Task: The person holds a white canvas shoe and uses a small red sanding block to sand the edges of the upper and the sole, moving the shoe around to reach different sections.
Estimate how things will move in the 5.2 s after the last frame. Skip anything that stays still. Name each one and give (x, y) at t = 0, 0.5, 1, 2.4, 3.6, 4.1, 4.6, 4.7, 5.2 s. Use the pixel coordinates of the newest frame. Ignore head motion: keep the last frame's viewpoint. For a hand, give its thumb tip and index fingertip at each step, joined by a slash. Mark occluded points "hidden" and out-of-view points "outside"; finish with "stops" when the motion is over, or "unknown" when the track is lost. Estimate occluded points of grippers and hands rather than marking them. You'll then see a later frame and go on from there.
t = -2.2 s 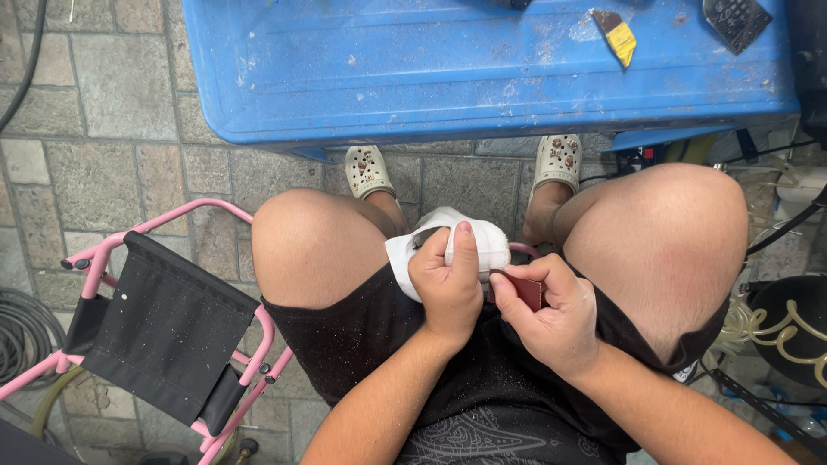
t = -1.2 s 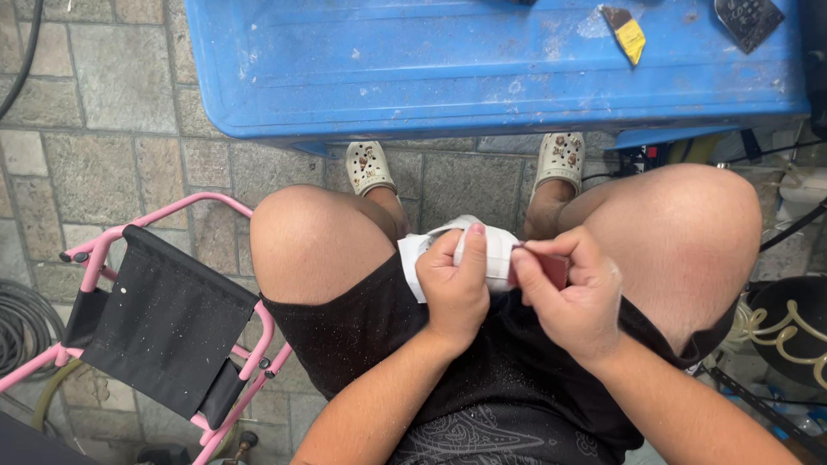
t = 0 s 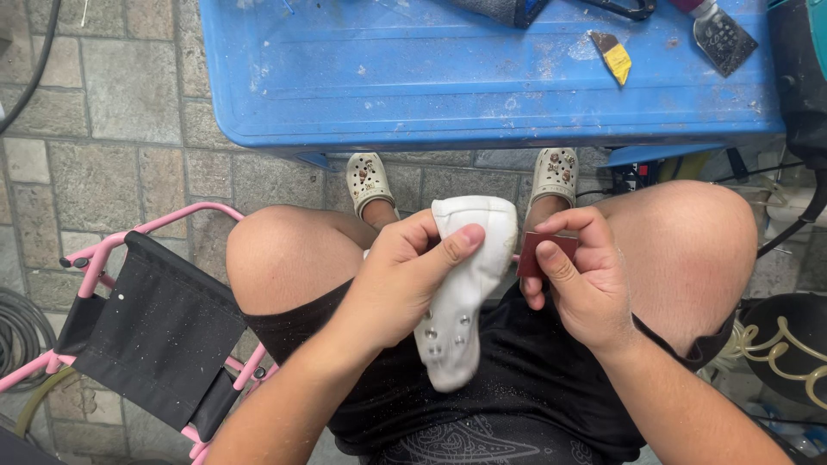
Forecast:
white canvas shoe: (465, 282) (486, 257) (491, 241) (498, 248) (467, 327) (470, 317) stops
small red sanding block: (545, 254) (548, 253) (550, 274) (559, 270) (513, 272) (531, 271) (529, 278) (526, 298) (528, 295)
left hand: (466, 239)/(484, 241) (498, 260)/(506, 242) (507, 265)/(512, 245) (509, 266)/(515, 254) (485, 300)/(494, 265) (477, 278)/(483, 268) stops
right hand: (550, 246)/(548, 229) (534, 254)/(539, 234) (529, 264)/(536, 252) (533, 261)/(545, 254) (513, 276)/(511, 260) (514, 279)/(517, 264) (509, 284)/(515, 276) (502, 293)/(504, 283) (501, 290)/(503, 282)

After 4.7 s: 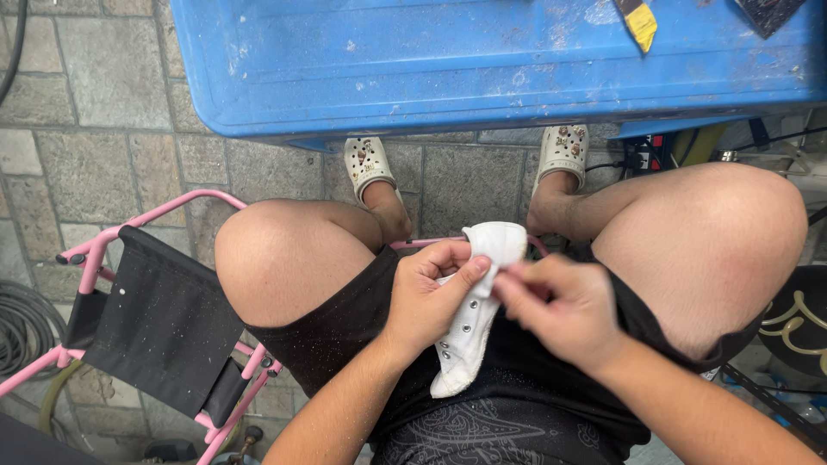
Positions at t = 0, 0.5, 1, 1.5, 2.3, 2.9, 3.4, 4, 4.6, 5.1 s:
white canvas shoe: (474, 307) (475, 308) (478, 309) (479, 309) (476, 308) (479, 306) (479, 307) (495, 304) (497, 295) (492, 307)
small red sanding block: (532, 289) (535, 286) (542, 276) (543, 271) (532, 287) (526, 294) (528, 294) (570, 277) (564, 240) (551, 268)
left hand: (483, 268)/(486, 263) (484, 268)/(488, 264) (485, 270)/(487, 267) (485, 269)/(488, 265) (484, 268)/(484, 269) (486, 265)/(489, 263) (487, 267)/(493, 260) (491, 290)/(500, 284) (495, 308)/(498, 278) (489, 318)/(487, 285)
right hand: (507, 284)/(509, 273) (507, 282)/(508, 273) (513, 278)/(517, 272) (511, 280)/(516, 274) (511, 284)/(511, 281) (515, 278)/(517, 277) (516, 278)/(519, 278) (568, 259)/(569, 249) (562, 248)/(573, 230) (572, 261)/(559, 245)

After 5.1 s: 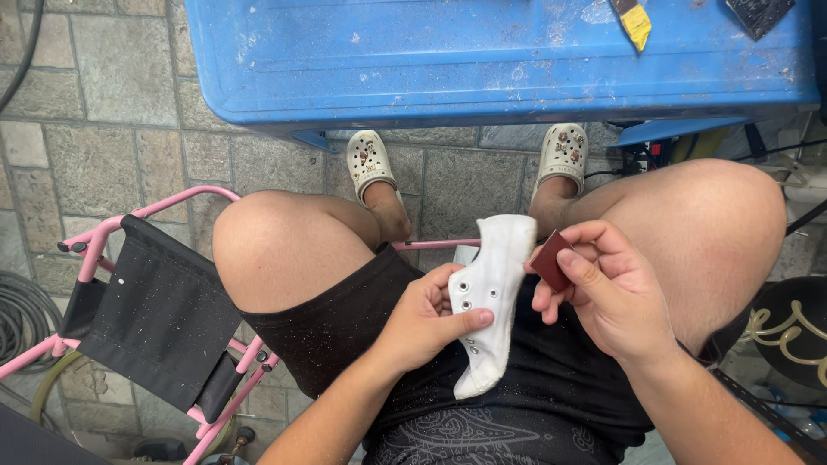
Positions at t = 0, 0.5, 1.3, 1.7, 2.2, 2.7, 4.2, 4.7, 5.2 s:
white canvas shoe: (494, 300) (503, 299) (500, 328) (517, 323) (497, 340) (507, 325) (513, 329) (510, 324) (514, 330)
small red sanding block: (553, 261) (558, 284) (542, 299) (537, 315) (520, 349) (530, 309) (523, 351) (548, 288) (526, 351)
left hand: (490, 309)/(489, 278) (494, 307)/(492, 290) (489, 307)/(497, 287) (495, 305)/(509, 300) (489, 305)/(507, 299) (498, 295)/(511, 293) (503, 299)/(515, 298) stops
right hand: (575, 254)/(562, 238) (554, 312)/(558, 289) (535, 341)/(521, 314) (550, 355)/(531, 333) (533, 362)/(513, 344) (548, 350)/(525, 330) (540, 365)/(517, 348) (545, 339)/(523, 322) (529, 356)/(514, 341)

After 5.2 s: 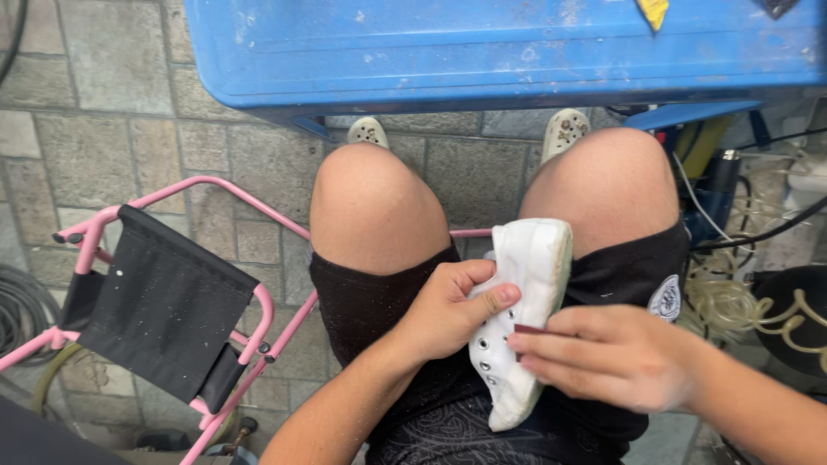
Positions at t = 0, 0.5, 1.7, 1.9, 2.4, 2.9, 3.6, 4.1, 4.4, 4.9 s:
white canvas shoe: (522, 318) (521, 316) (526, 316) (516, 302) (522, 222) (534, 227) (539, 238) (533, 251) (527, 255) (528, 257)
small red sanding block: (538, 336) (576, 289) (606, 299) (603, 299) (584, 272) (589, 262) (579, 299) (593, 291) (589, 275) (586, 290)
left hand: (513, 287)/(523, 287) (511, 291)/(526, 287) (505, 398)/(525, 364) (504, 316)/(518, 310) (547, 249)/(526, 255) (558, 247)/(560, 249) (546, 252)/(557, 262) (540, 249)/(555, 267) (536, 246)/(552, 263) (534, 252)/(550, 260)
right hand: (540, 342)/(525, 325) (571, 341)/(577, 318) (589, 313)/(617, 290) (588, 318)/(618, 289) (577, 303)/(587, 277) (583, 292)/(575, 271) (584, 314)/(571, 298) (580, 324)/(572, 306) (575, 311)/(566, 297) (571, 316)/(568, 301)

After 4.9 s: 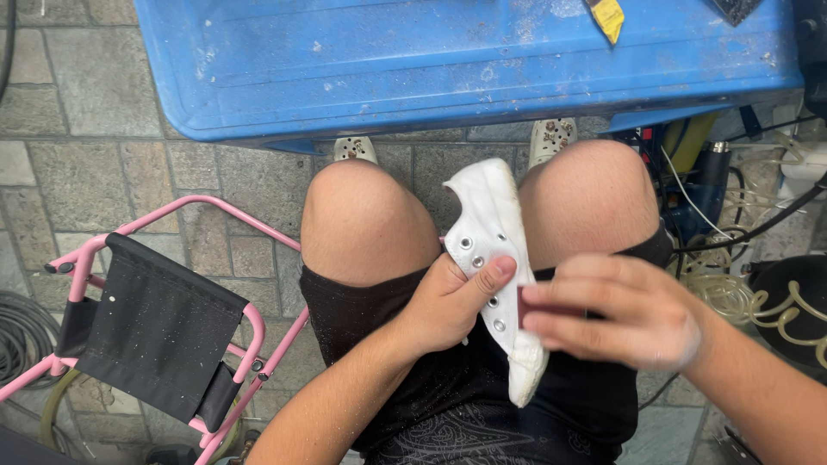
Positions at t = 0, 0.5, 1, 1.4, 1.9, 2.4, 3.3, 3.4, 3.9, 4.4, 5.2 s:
white canvas shoe: (499, 271) (526, 267) (524, 250) (515, 250) (317, 221) (363, 13) (403, 14) (400, 17) (402, 14) (414, 18) (410, 7)
small red sanding block: (549, 307) (613, 342) (548, 316) (564, 322) (509, 273) (463, 4) (472, 3) outside (474, 46) outside (471, 50)
left hand: (503, 266)/(522, 272) (522, 280)/(541, 283) (534, 263)/(545, 263) (527, 270)/(546, 253) (357, 250)/(352, 227) (379, 39)/(387, 22) (405, 6)/(428, 37) (408, 9)/(429, 39) (412, 8)/(426, 37) (422, 22)/(435, 55) outside/(438, 28)
right hand: (537, 332)/(530, 319) (585, 369)/(589, 350) (538, 333)/(533, 323) (554, 338)/(555, 323) (523, 275)/(516, 248) (452, 23)/outside (453, 2)/outside (453, 3)/outside (453, 20)/(471, 3) outside (461, 39)/(483, 20)

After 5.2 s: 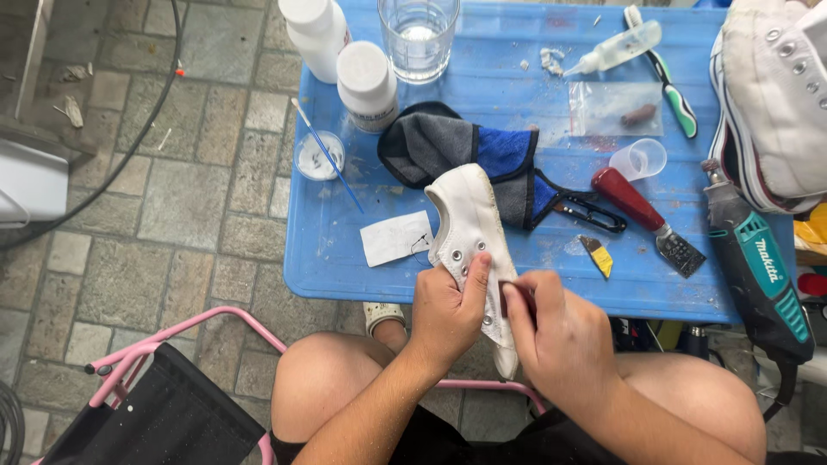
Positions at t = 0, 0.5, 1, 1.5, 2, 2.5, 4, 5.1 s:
white canvas shoe: (474, 258) (477, 265) (476, 265) (480, 268) (480, 266) (484, 271) (471, 263) (471, 314)
small red sanding block: (516, 298) (516, 290) (516, 287) (522, 322) (524, 295) (528, 285) (557, 288) (537, 318)
left hand: (486, 260)/(491, 271) (488, 263)/(491, 275) (486, 265)/(491, 285) (490, 267)/(495, 287) (493, 269)/(500, 288) (489, 270)/(496, 286) (497, 311)/(504, 290) (477, 327)/(501, 315)
right hand: (509, 290)/(525, 282) (510, 286)/(523, 279) (510, 291)/(528, 286) (509, 307)/(527, 301) (512, 291)/(532, 285) (518, 287)/(537, 280) (550, 290)/(564, 275) (530, 350)/(524, 315)

